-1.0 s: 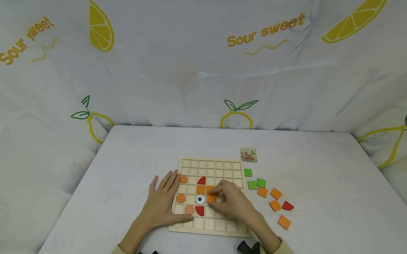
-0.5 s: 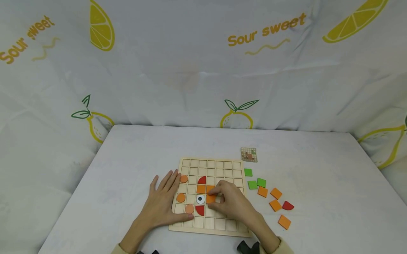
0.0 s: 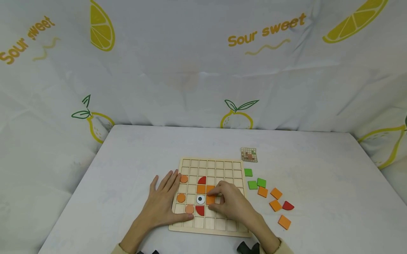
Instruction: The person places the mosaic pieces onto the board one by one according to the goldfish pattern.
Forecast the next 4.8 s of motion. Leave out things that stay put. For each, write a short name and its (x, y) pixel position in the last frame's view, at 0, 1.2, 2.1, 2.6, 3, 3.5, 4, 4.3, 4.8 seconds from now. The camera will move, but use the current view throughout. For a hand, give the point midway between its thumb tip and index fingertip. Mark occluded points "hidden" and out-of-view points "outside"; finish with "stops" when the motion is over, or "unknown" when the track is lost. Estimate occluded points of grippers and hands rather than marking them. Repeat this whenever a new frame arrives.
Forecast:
orange square tile: (284, 222) (284, 222) (284, 222) (284, 222) (284, 222) (284, 220) (276, 216) (267, 213) (252, 211)
right hand: (211, 203) (228, 204) (277, 219) (287, 224) (286, 225) (284, 223) (277, 221) (268, 217) (252, 215)

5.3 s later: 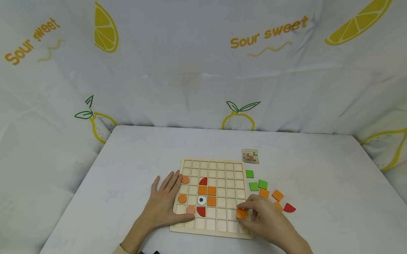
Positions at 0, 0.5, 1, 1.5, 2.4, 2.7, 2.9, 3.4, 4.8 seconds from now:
orange square tile: (242, 214) (231, 214) (220, 213) (213, 211) stops
right hand: (242, 218) (233, 217) (222, 216) (215, 214) (212, 216) (212, 214) (216, 211) (241, 201) (265, 198)

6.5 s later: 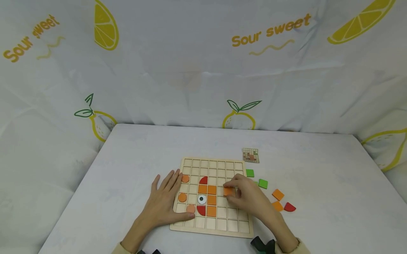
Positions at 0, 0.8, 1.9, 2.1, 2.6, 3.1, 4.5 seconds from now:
right hand: (231, 193) (225, 192) (236, 194) (243, 196) (262, 201) (276, 205) (272, 214)

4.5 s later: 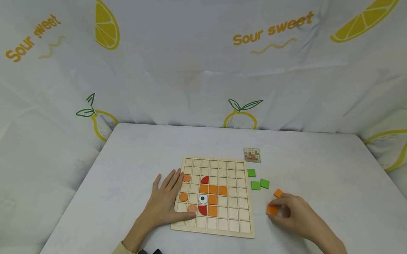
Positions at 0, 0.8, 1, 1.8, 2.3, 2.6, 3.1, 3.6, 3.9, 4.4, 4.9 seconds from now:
orange square tile: (272, 210) (257, 205) (251, 204) (230, 203) (224, 201) stops
right hand: (274, 214) (259, 209) (253, 208) (232, 206) (227, 204) (225, 203) (225, 203) (225, 204) (231, 201) (255, 196) (277, 196)

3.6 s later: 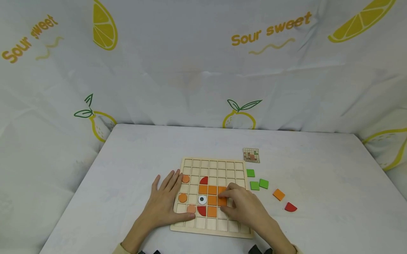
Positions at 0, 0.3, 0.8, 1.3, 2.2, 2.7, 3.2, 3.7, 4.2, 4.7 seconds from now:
orange square tile: (279, 195) (279, 195) (279, 195) (279, 195) (279, 194) (274, 193) (265, 193) (251, 197) (237, 203) (225, 210)
right hand: (225, 204) (230, 201) (254, 196) (276, 196) (281, 196) (277, 196) (267, 197) (252, 199) (238, 207) (226, 214)

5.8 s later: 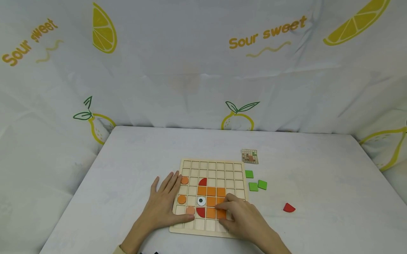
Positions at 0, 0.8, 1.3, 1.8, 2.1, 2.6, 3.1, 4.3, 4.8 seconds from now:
red quarter-circle tile: (289, 208) (289, 208) (289, 208) (288, 208) (289, 208) (287, 207) (270, 203) (231, 213) (232, 214)
right hand: (222, 217) (262, 207) (282, 208) (290, 211) (290, 210) (289, 210) (272, 207) (233, 218) (233, 219)

